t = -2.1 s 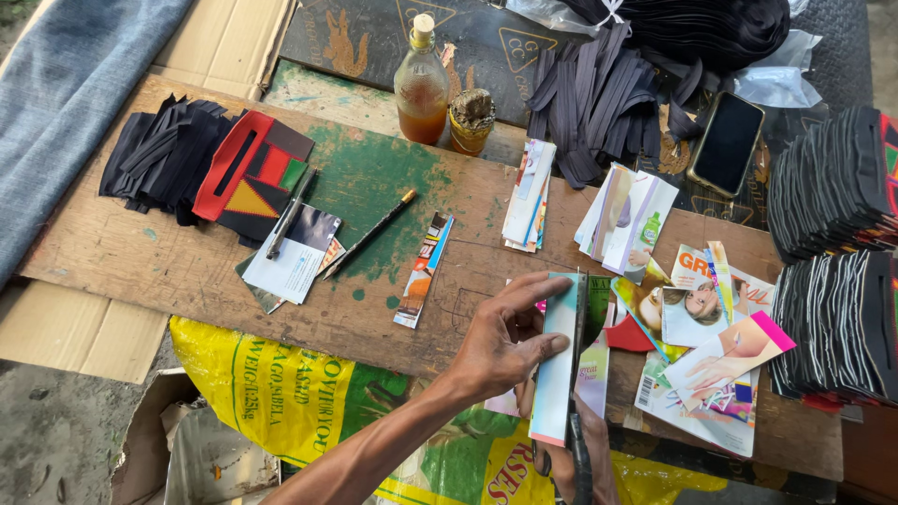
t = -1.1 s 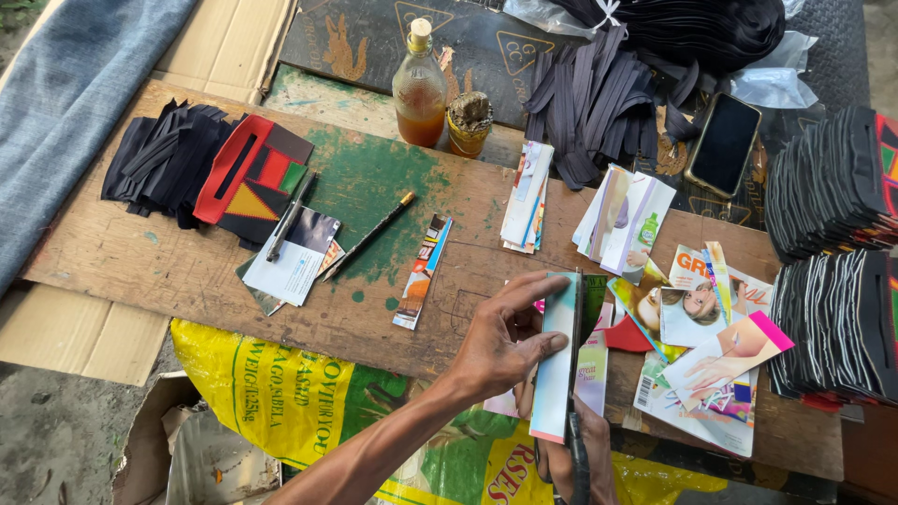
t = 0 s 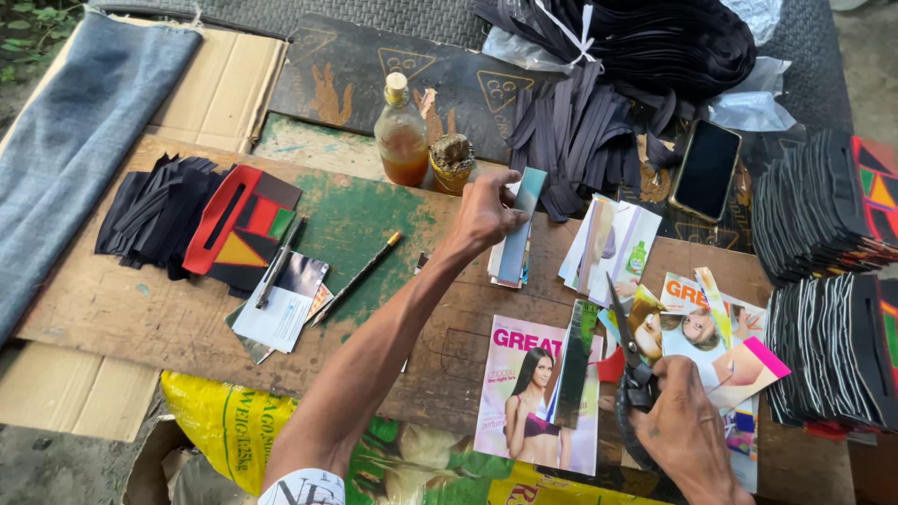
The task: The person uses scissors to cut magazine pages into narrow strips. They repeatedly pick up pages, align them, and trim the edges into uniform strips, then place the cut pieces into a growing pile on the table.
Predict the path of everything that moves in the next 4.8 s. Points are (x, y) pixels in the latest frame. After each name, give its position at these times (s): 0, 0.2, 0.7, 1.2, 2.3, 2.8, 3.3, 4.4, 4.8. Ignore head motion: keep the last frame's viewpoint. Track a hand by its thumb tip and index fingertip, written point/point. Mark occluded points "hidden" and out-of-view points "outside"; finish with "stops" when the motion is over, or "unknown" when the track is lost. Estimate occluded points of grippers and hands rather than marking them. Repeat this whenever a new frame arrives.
black-handled scissors: (634, 368) (640, 362) (656, 389) stops
magazine page with green bottle picture: (626, 252) (626, 252) (626, 252) (634, 241) (552, 270) (561, 276) (557, 269) (540, 332) (496, 296)
beige folded magazine pages: (596, 243) (596, 243) (596, 243) (596, 243) (614, 246) (616, 246) (646, 219) (568, 335) (563, 325)
left hand: (527, 215)/(517, 170) (514, 210)/(503, 169) (551, 330)/(571, 303) (598, 304)/(608, 286) (539, 261)/(538, 255) (552, 268)/(551, 257) (548, 249)/(545, 263) (529, 306)/(528, 314) (477, 266)/(488, 289)
right hand: (632, 401)/(665, 370) (623, 401)/(660, 363) (660, 260)/(672, 241) (648, 228)/(656, 217) (615, 254)/(641, 204) (615, 252)/(653, 195) (659, 215)/(665, 205) (570, 319)/(579, 292) (595, 314)/(599, 298)

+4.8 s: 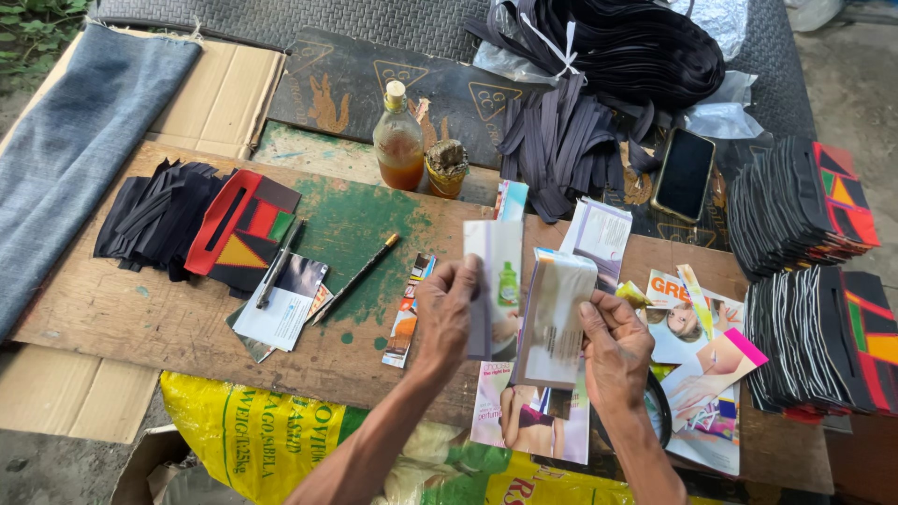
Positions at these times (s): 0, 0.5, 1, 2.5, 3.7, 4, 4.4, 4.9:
magazine page with green bottle picture: (492, 289) (508, 307) (522, 316) hidden hidden hidden hidden hidden
beige folded magazine pages: (556, 318) (558, 317) (559, 321) (574, 334) (537, 377) (531, 345) (529, 349) (531, 340)
left hand: (474, 262)/(484, 284) (502, 288)/(503, 289) (532, 303)/(531, 299) (575, 281)/(574, 285) (497, 344)/(495, 299) (509, 318)/(488, 268) (511, 328)/(518, 286) (513, 355)/(517, 291)
right hand: (585, 308)/(589, 294) (593, 308)/(595, 294) (591, 311)/(594, 298) (599, 309)/(601, 291) (543, 387)/(529, 332) (522, 342)/(541, 295) (540, 342)/(558, 284) (539, 334)/(562, 278)

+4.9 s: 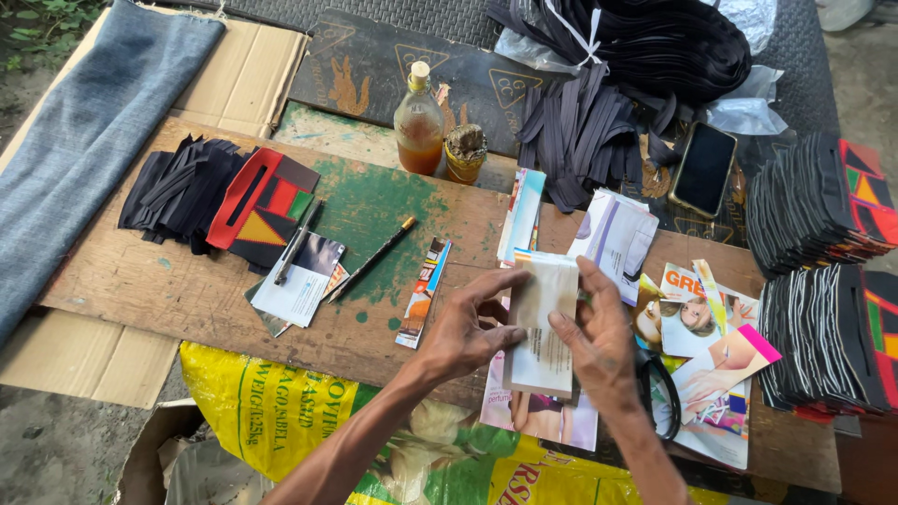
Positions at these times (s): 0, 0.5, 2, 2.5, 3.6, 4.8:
black-handled scissors: (652, 382) (652, 382) (611, 331) (609, 322) (608, 390) (554, 392)
beige folded magazine pages: (542, 324) (544, 331) (546, 334) (546, 335) (525, 230) (556, 255)
left hand: (523, 338)/(529, 274) (524, 345)/(534, 259) (522, 350)/(539, 273) (528, 357)/(540, 270) (510, 267)/(503, 167) (542, 289)/(529, 185)
right hand: (550, 318)/(574, 263) (541, 323)/(570, 259) (563, 355)/(568, 349) (565, 353)/(573, 350) (606, 392)/(593, 387) (527, 434)/(527, 417)

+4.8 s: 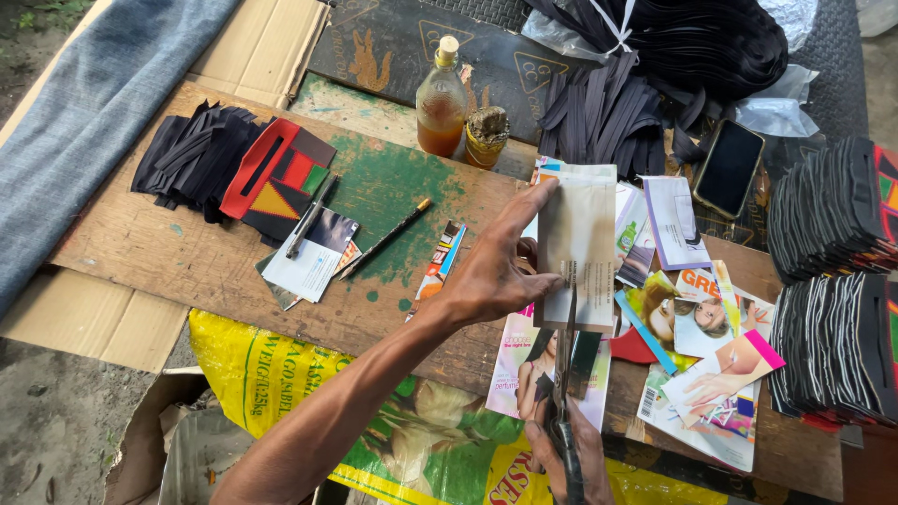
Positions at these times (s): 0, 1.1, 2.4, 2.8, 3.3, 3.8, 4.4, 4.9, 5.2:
beige folded magazine pages: (577, 247) (577, 248) (574, 249) (573, 249) (577, 276) (582, 280) (583, 282) (588, 308) (589, 309)
left hand: (560, 281)/(554, 173) (558, 274)/(553, 178) (559, 276)/(552, 178) (557, 278)/(560, 190) (562, 307)/(567, 215) (565, 309)/(571, 218) (566, 313)/(571, 222) (569, 341)/(577, 247) (572, 340)/(580, 245)
right hand: (531, 425)/(531, 409) (535, 427)/(541, 425) (537, 425)/(540, 431) (535, 417)/(539, 424) (532, 420)/(536, 425) (538, 423)/(541, 428) (537, 423)/(539, 431) (540, 420)/(543, 424) (541, 422)/(544, 422)

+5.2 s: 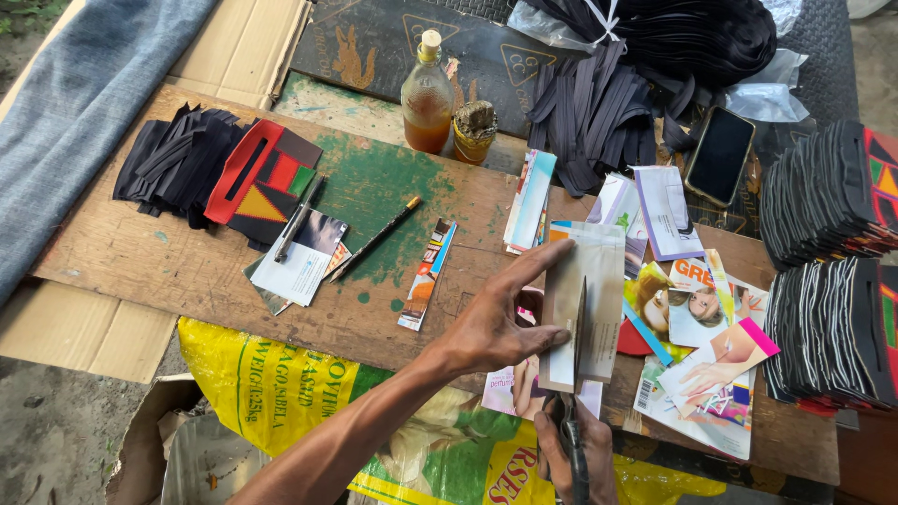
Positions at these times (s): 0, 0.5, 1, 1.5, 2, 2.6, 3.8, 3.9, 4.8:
black-handled scissors: (574, 390) (574, 389) (580, 390) (582, 394) (583, 393) (582, 396) (584, 389) (584, 387) (668, 339)
beige folded magazine pages: (582, 304) (582, 305) (586, 325) (589, 329) (590, 330) (591, 333) (600, 326) (601, 324) (578, 315)
beige paper strip with orange corner: hidden hidden hidden hidden hidden (568, 340) (569, 347) (568, 345) (541, 194)
left hand: (566, 336)/(572, 241) (567, 337)/(572, 242) (570, 354)/(577, 251) (571, 359)/(579, 256) (572, 361)/(578, 259) (569, 369)/(577, 262) (572, 374)/(581, 273) (570, 372)/(579, 274) (548, 217)/(559, 163)
right hand: (538, 418)/(541, 418) (539, 415)/(539, 422) (540, 412)/(539, 404) (541, 411)/(539, 401) (543, 410)/(541, 410) (540, 413)/(537, 404) (546, 411)/(544, 394) (546, 408)/(542, 398) (652, 381)/(669, 362)

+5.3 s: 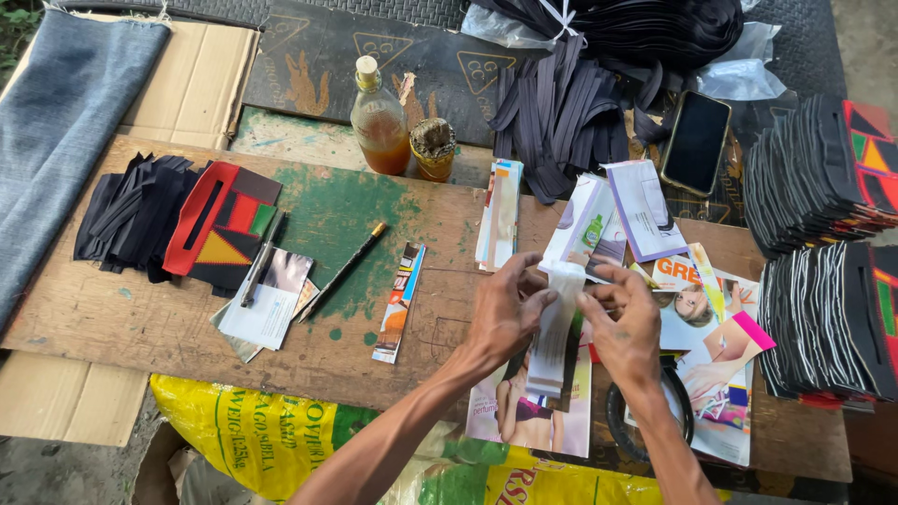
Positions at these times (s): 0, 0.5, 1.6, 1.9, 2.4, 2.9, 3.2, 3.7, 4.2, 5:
beige folded magazine pages: (556, 330) (540, 346) (526, 350) (534, 347) (533, 342) (527, 356) (526, 361) (513, 321) (514, 311) (515, 310)
left hand: (551, 294)/(539, 257) (547, 312)/(554, 303) (484, 381)/(494, 360) (513, 371)/(519, 349) (515, 354)/(517, 303) (519, 366)/(539, 312) (520, 385)/(535, 324) (507, 356)/(513, 279) (507, 337)/(511, 258) (508, 340)/(510, 252)
right hand: (581, 294)/(596, 268) (565, 313)/(569, 285) (550, 349)/(559, 314) (557, 318)/(560, 278) (555, 309)/(554, 269) (548, 305)/(545, 282) (549, 299)/(548, 289) (546, 325)/(540, 297) (511, 380)/(509, 381) (511, 378)/(506, 405)

